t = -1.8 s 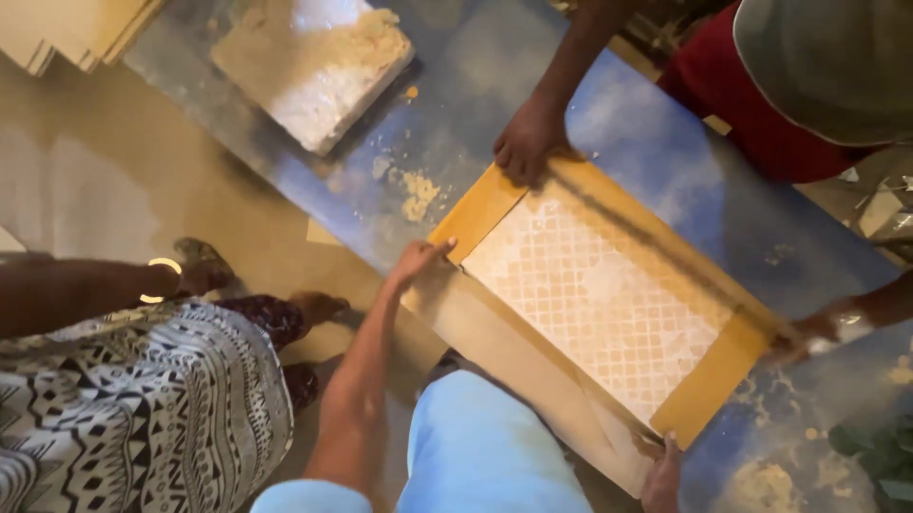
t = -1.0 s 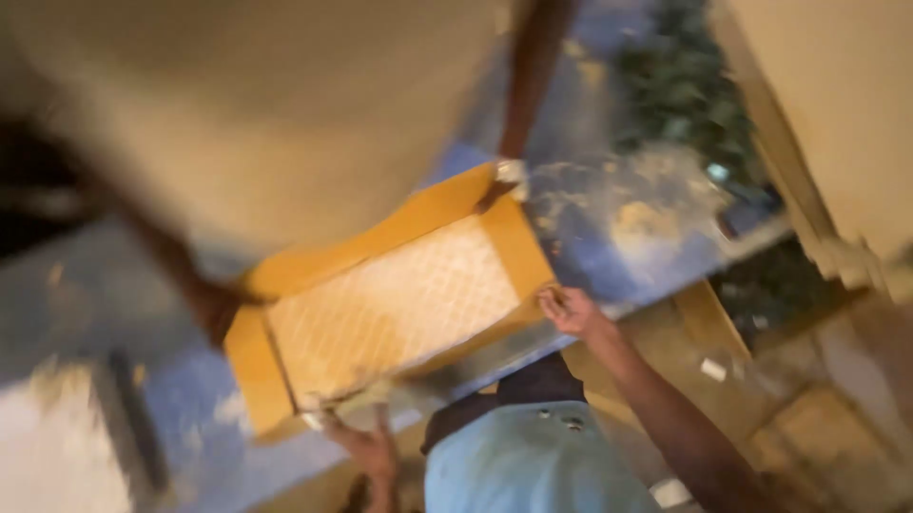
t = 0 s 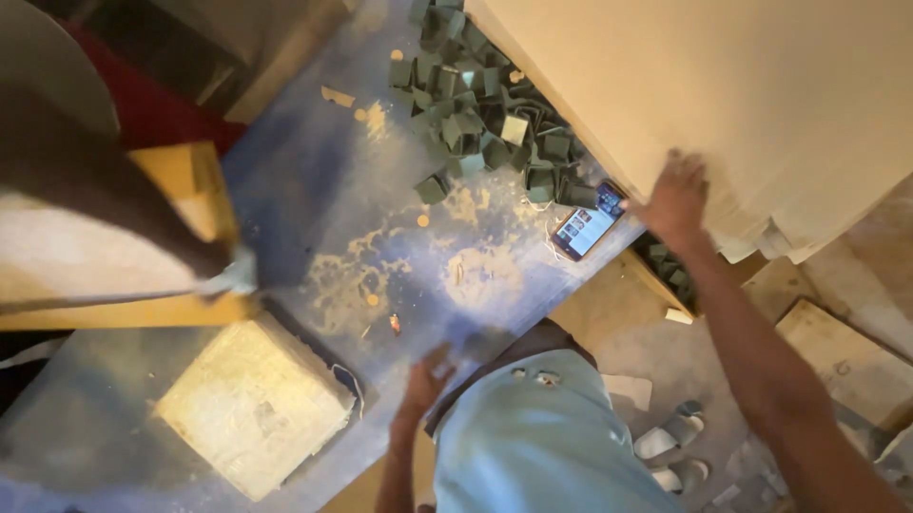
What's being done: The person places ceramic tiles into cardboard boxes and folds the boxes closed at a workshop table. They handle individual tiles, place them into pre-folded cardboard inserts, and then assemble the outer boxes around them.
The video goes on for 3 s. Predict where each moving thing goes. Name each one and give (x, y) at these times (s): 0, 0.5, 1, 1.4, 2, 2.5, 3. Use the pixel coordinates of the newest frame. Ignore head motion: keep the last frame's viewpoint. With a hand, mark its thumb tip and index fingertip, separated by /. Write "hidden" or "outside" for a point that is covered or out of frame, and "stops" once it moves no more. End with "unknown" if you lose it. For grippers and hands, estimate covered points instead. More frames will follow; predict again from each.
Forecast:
die-cut cardboard box blank: (728, 93) (725, 73) (717, 31) (718, 17) (697, 5) (321, 317) (263, 427)
left hand: (457, 367)/(447, 346) (434, 382)/(426, 375) (443, 382)/(436, 374) (444, 395)/(438, 387) (473, 333)/(452, 294) (369, 420)/(377, 401) (383, 457)/(391, 460)
right hand: (626, 203)/(679, 150) (658, 199)/(673, 150) (662, 193)/(673, 145) (673, 182)/(679, 137) (692, 185)/(710, 196) (463, 490)/(435, 476) (449, 438)/(440, 429)

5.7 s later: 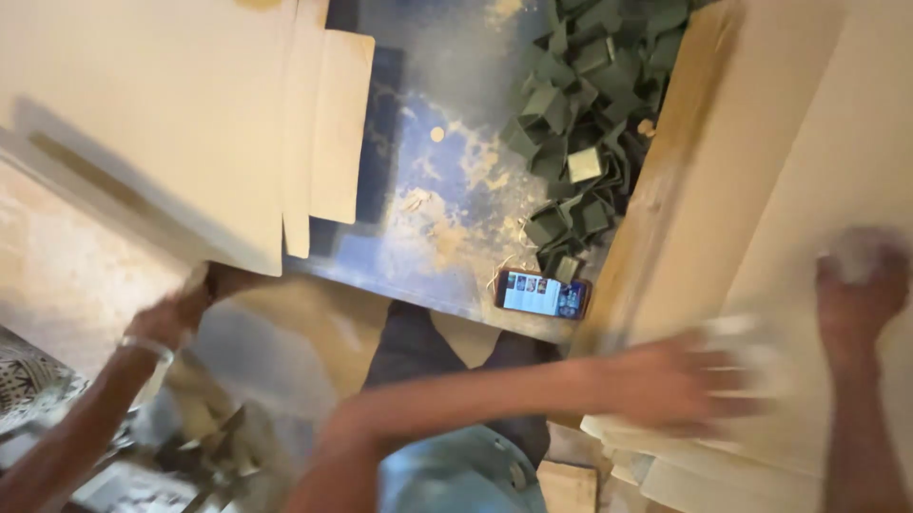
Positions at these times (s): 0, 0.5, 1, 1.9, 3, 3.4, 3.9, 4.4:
die-cut cardboard box blank: (143, 107) (143, 107) (143, 107) (143, 107) (143, 107) (143, 107) (143, 107) (114, 93)
die-cut cardboard box blank: (799, 242) (735, 301) stops
dark green corner protector: hidden hidden (563, 273) (325, 300) (9, 198) outside (20, 151) (25, 150)
dark green corner protector: hidden hidden hidden (321, 334) (341, 236) (309, 220) (312, 220) (326, 225)
left hand: (709, 436)/(766, 405) (366, 384)/(365, 355) (282, 377)/(299, 343) (308, 305)/(329, 305) outside/(2, 194) outside (0, 154)/(17, 156) (18, 157)/(21, 164)
right hand: (832, 261)/(879, 246) (525, 273)/(549, 268) (569, 284)/(564, 299) (318, 343)/(324, 324) (334, 230)/(344, 231) (304, 223)/(316, 218) (299, 223)/(328, 222) (310, 228)/(345, 229)

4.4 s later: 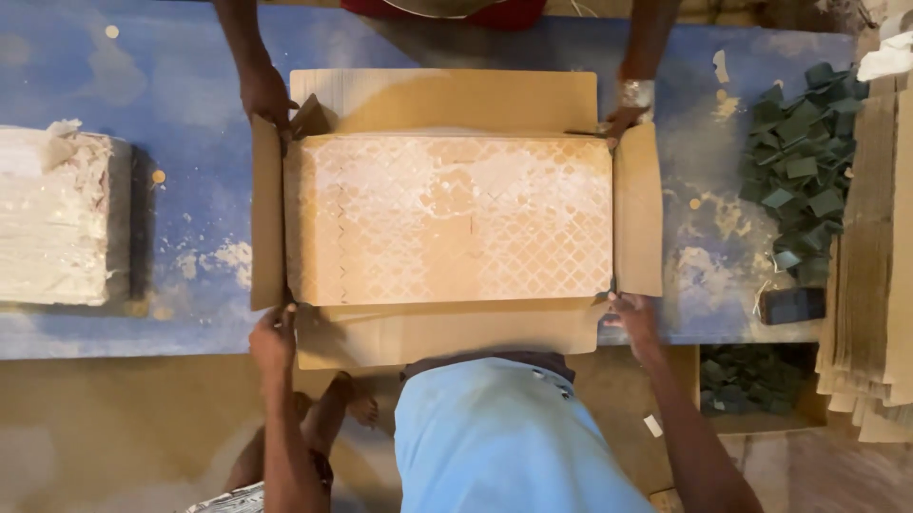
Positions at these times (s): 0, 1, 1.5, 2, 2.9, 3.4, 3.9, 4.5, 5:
die-cut cardboard box blank: (454, 217) (466, 229) (429, 234) (470, 253) (864, 160) outside outside hidden hidden
die-cut cardboard box blank: (896, 256) (896, 256) (896, 256) (896, 256) (896, 256) (896, 256) outside outside (759, 205)
left hand: (291, 307)/(280, 315) (311, 296)/(290, 316) (311, 294)/(318, 308) (299, 306)/(311, 309) (475, 258)/(428, 237) (612, 306)/(584, 276) (609, 341)/(596, 326) (661, 288)/(642, 277) (595, 274)/(588, 269)

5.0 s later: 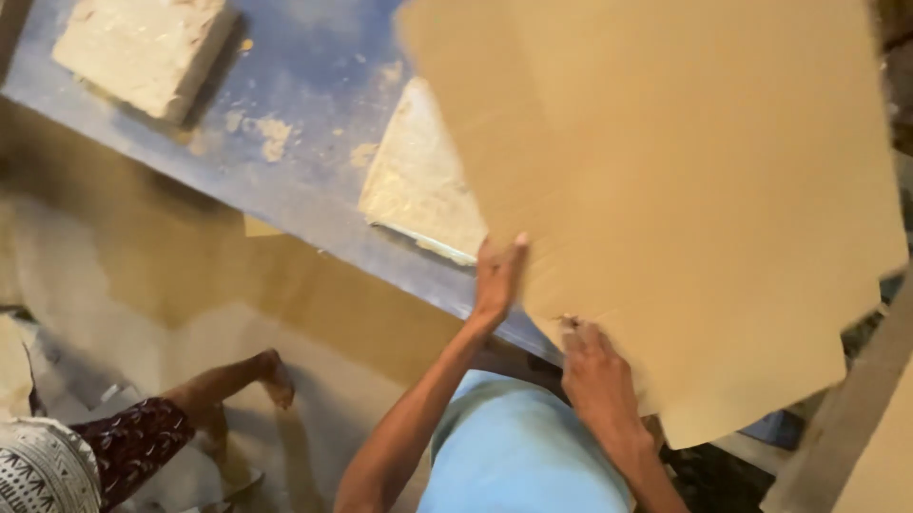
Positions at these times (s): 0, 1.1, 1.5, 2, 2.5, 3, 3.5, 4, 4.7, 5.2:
die-cut cardboard box blank: (671, 200) (431, 176) (464, 187) stops
dark green corner protector: hidden hidden hidden hidden (736, 379) (766, 342) (720, 457) (709, 475) (514, 490) (477, 429)
dark green corner protector: hidden hidden hidden hidden hidden (870, 368) (692, 423) (666, 407) (652, 402) (639, 379)
dark green corner protector: hidden hidden hidden hidden hidden (726, 325) (709, 316) stops
left hand: (524, 238)/(526, 238) (398, 308)/(402, 321) (497, 400)/(491, 394) (603, 394)/(589, 376) (755, 404)/(737, 365) (772, 353)/(753, 328) (729, 472)/(724, 441) (724, 491)/(727, 464) (509, 496)/(510, 481) (484, 432)/(487, 417)
right hand: (576, 354)/(570, 322) (631, 416)/(632, 407) (780, 358)/(776, 361) (824, 356)/(820, 365) (746, 392)/(742, 409) (875, 376)/(865, 386) (694, 436)/(694, 418) (674, 430)/(676, 418) (646, 404)/(654, 397) (639, 383)/(649, 385)

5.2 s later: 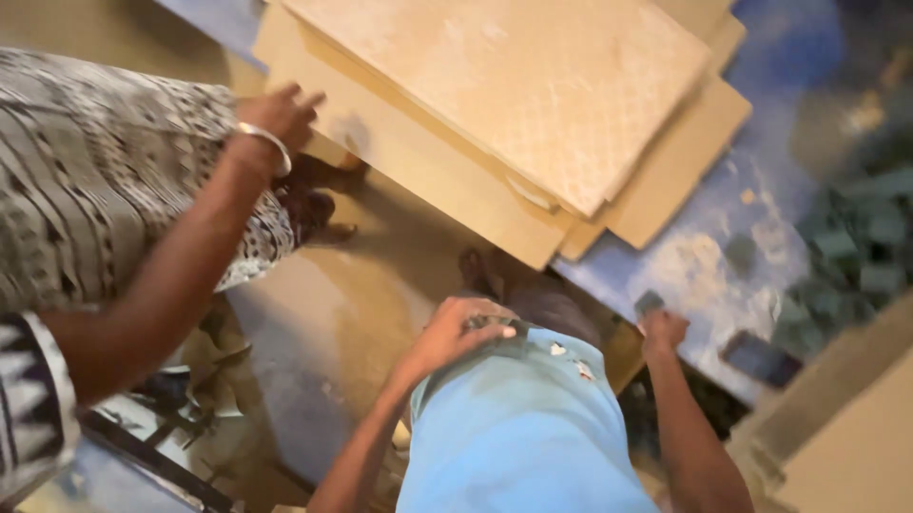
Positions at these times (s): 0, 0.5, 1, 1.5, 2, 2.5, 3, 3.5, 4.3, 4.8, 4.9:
die-cut cardboard box blank: (499, 78) (499, 78) (499, 78) (499, 78) (499, 78) (499, 78) (499, 78) (508, 65) (535, 46) (541, 56) (528, 59)
stack of ceramic tiles: (506, 71) (506, 71) (526, 65) (515, 68) (514, 68) (489, 49) (486, 45) (506, 43) (501, 15) stops
dark green corner protector: (499, 326) (334, 125) outside outside hidden hidden hidden hidden hidden hidden hidden
dark green corner protector: (649, 304) (606, 281) outside outside (580, 18) (602, 228) hidden hidden hidden hidden hidden
left hand: (508, 330)/(510, 316) (326, 122)/(324, 128) outside/(288, 6) outside/(298, 16) (309, 23)/(310, 39) outside/(305, 29) (293, 4)/(298, 35) (298, 21)/(310, 53) (293, 0)/(298, 12) (305, 29)/outside (320, 42)/outside
right hand: (648, 306)/(657, 310) (617, 273)/(618, 274) outside outside (581, 19)/(585, 26) (601, 218)/(585, 229) (602, 202)/(581, 219) (623, 199)/(606, 219) (629, 205)/(620, 213) (611, 226)/(631, 217) (604, 221)/(630, 203)

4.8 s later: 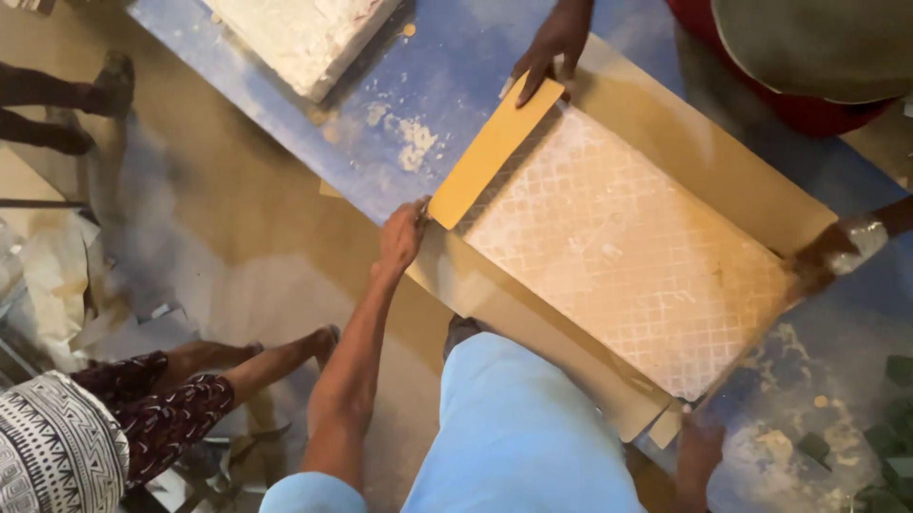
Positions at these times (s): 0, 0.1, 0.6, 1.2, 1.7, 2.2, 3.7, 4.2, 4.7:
die-cut cardboard box blank: (628, 249) (615, 249) (613, 246) (602, 242) (605, 259) (618, 255) hidden hidden hidden
die-cut cardboard box blank: outside outside outside outside outside outside (758, 340) (568, 221) (559, 220)
left hand: (431, 219)/(426, 196) (441, 228)/(434, 193) (450, 221)/(438, 233) (425, 207)/(426, 222) (550, 322)/(535, 265) (586, 337)/(596, 318) (643, 405)/(635, 374) (495, 336)/(487, 325) (498, 373)/(497, 374)
right hand: (685, 415)/(703, 407) (680, 412)/(704, 395) (687, 391)/(672, 385) (679, 393)/(656, 407) (683, 399)/(667, 385) outside (654, 499)/(657, 485) (614, 478)/(615, 462) (663, 487)/(661, 475)

